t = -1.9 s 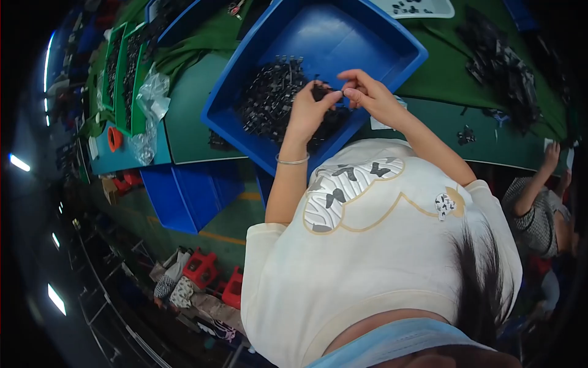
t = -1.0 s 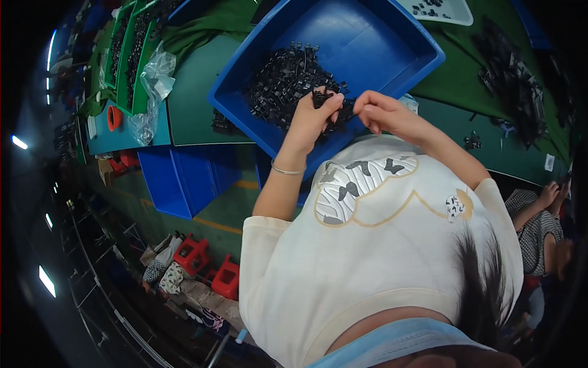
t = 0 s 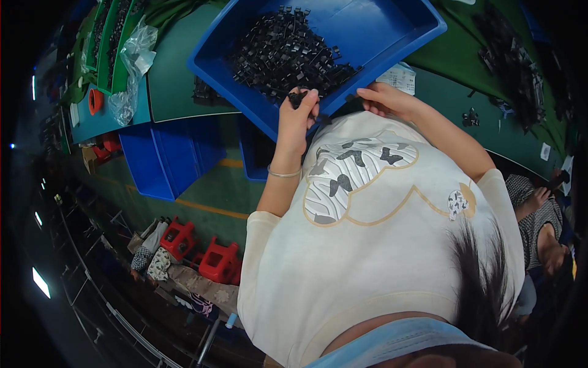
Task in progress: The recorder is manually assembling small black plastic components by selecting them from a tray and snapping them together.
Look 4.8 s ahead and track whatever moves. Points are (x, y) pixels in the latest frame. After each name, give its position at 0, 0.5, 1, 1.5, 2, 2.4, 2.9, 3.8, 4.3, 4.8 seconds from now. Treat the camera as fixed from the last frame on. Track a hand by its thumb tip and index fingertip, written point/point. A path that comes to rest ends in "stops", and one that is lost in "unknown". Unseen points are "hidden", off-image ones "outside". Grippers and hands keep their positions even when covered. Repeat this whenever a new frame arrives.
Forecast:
large blue plastic bin: (314, 41) (314, 41) (314, 41) (314, 41) (316, 42) (304, 25) stops
bunch of black plastic parts: (300, 99) (296, 100) (270, 95) (301, 58) (334, 82) (307, 77) (308, 93) (344, 109) (292, 81) (323, 77)
left hand: (316, 92)/(313, 98) (312, 92)/(310, 96) (257, 76)/(260, 83) (318, 52)/(316, 55) (345, 91)/(336, 81) (314, 80)/(305, 72) (322, 89)/(315, 87) (366, 109)/(361, 114) (301, 65)/(306, 80) (341, 69)/(332, 73)
right hand: (358, 91)/(358, 100) (360, 109)/(360, 109) (346, 138)/(354, 137) outside (387, 93)/(384, 86) (365, 89)/(361, 81) (362, 87)/(358, 81) (371, 114)/(380, 122) (372, 102)/(373, 108) (344, 97)/(351, 96)

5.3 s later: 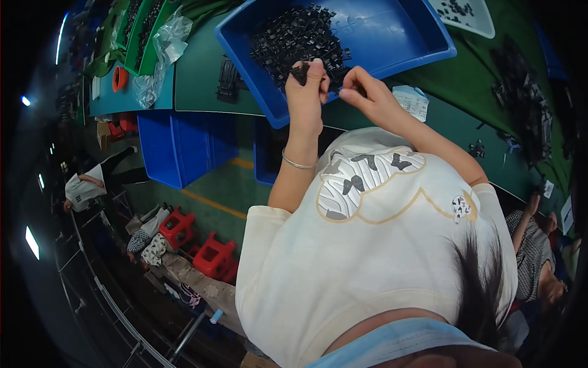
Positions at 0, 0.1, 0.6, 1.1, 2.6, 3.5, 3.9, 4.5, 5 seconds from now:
bunch of black plastic parts: (301, 74) (300, 73) (300, 67) (247, 69) (356, 88) (370, 74) (376, 79) (369, 57) (306, 31)
left hand: (318, 61)/(319, 75) (315, 60)/(317, 72) (316, 54)/(316, 66) (247, 53)/(255, 64) (370, 102)/(364, 94) (386, 78)/(378, 86) (392, 82)/(380, 89) (384, 58)/(376, 50) (326, 21)/(312, 23)
right hand: (345, 89)/(349, 89) (339, 103)/(348, 102) (341, 85)/(340, 81) (363, 98)/(370, 110) (369, 91)/(366, 97) (371, 92)/(369, 99) (375, 96)/(369, 98) (368, 79)/(355, 82) (343, 132)/(341, 130)

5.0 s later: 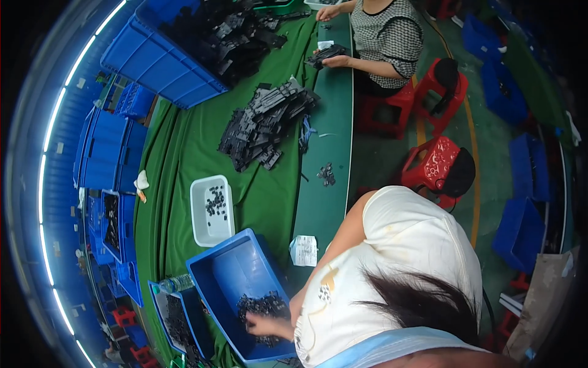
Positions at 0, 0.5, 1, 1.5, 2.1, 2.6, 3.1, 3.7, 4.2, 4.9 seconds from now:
bunch of black plastic parts: (252, 323) (266, 305) (266, 311) (267, 316) (255, 313) hidden hidden hidden hidden hidden
strip of black plastic clips: hidden hidden hidden hidden hidden hidden (255, 333) (292, 303) (293, 306) (271, 314)
left hand: (245, 313)/(247, 317) (263, 294)/(259, 299) (253, 313)/(260, 318) (252, 319)/(255, 316) (239, 317)/(240, 307) (254, 302)/(248, 308) (257, 331)/(257, 331) (286, 299)/(293, 300) (286, 309)/(295, 306) (255, 315)/(263, 310)
right hand: (307, 328)/(310, 324) (293, 307)/(286, 307) (309, 320)/(313, 313) (228, 224)/(229, 233) (258, 209)/(257, 215) (260, 218)/(262, 224) (261, 249)/(265, 254) (286, 301)/(294, 295) (294, 302)/(296, 304) (284, 307)/(287, 310)

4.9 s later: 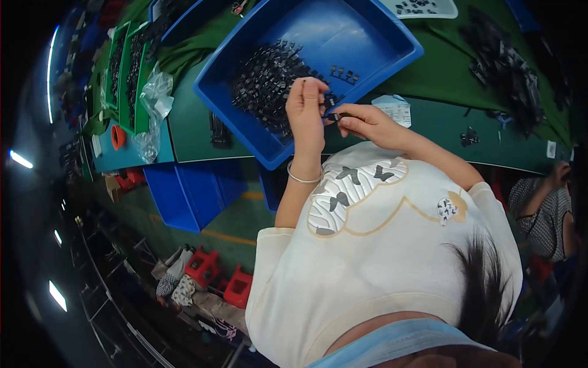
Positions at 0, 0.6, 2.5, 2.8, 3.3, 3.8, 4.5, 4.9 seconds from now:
strip of black plastic clips: hidden hidden (308, 161) (353, 134) (316, 123) (335, 125) (335, 115) (329, 122)
left hand: (311, 80)/(323, 90) (255, 80)/(269, 82) (342, 142)/(344, 165) (348, 123)/(352, 130) (303, 109)/(314, 122) (313, 111)/(323, 125) (328, 105)/(333, 110) (298, 90)/(309, 97)
right hand: (342, 121)/(332, 122) (337, 129)/(343, 135) (412, 137)/(417, 153) (356, 134)/(358, 140) (342, 138)/(352, 140) (345, 152)/(358, 153) (333, 124)/(335, 131) (337, 131)/(346, 134)

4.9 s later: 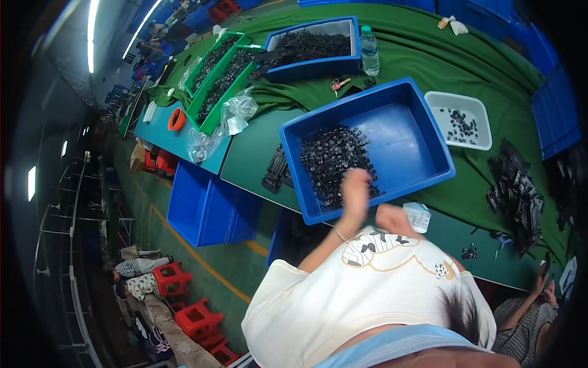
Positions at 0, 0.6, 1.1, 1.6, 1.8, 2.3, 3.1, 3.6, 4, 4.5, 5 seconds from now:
strip of black plastic clips: (374, 205) (365, 210) (357, 214) hidden hidden hidden hidden hidden hidden hidden hidden
strip of black plastic clips: hidden hidden hidden hidden hidden (351, 172) (386, 190) (369, 179) (390, 185) (372, 193) (367, 190)
left hand: (361, 173)/(366, 182) (380, 184)/(383, 191) (338, 199)/(345, 208) (348, 172)/(354, 173) (365, 167)/(357, 164) (355, 170)/(355, 176) (385, 192)/(382, 200) (364, 164)/(364, 180) (376, 175)/(376, 188) (373, 172)/(373, 191) (363, 165)/(365, 184)
right hand: (378, 213)/(382, 219) (385, 204)/(375, 201) (368, 239)/(370, 243) (402, 218)/(400, 229) (398, 220)/(399, 230) (396, 197)/(391, 205) (387, 201)/(388, 210) (396, 197)/(395, 208) (381, 212)/(382, 217) (381, 197)/(379, 203) (383, 193)/(383, 204)

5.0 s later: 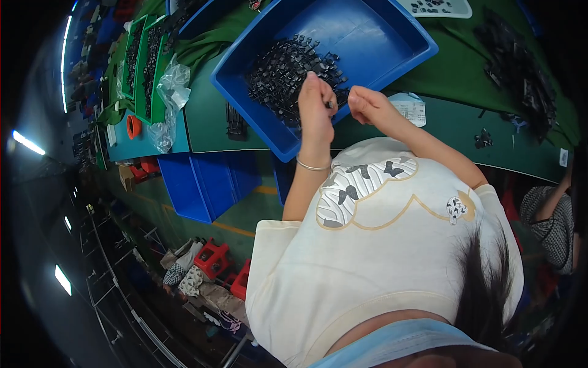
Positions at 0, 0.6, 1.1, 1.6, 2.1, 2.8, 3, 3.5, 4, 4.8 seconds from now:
strip of black plastic clips: hidden hidden hidden hidden (315, 60) (334, 67) (341, 79) (347, 86) (304, 135) (347, 122)
left hand: (309, 75)/(322, 95) (302, 76)/(311, 97) (292, 123)/(294, 144) (322, 58)/(313, 56) (320, 61)/(312, 59) (327, 64)/(323, 66) (343, 79)/(339, 72) (350, 89)/(346, 81) (313, 122)/(318, 130) (346, 112)/(348, 123)
right hand: (348, 99)/(355, 110) (358, 93)/(355, 105) (431, 97)/(437, 122) (390, 116)/(382, 120) (347, 70)/(342, 73) (347, 65)/(348, 73) (353, 80)/(352, 83) (358, 78)/(357, 85) (453, 140)/(450, 153) (393, 142)/(390, 157)

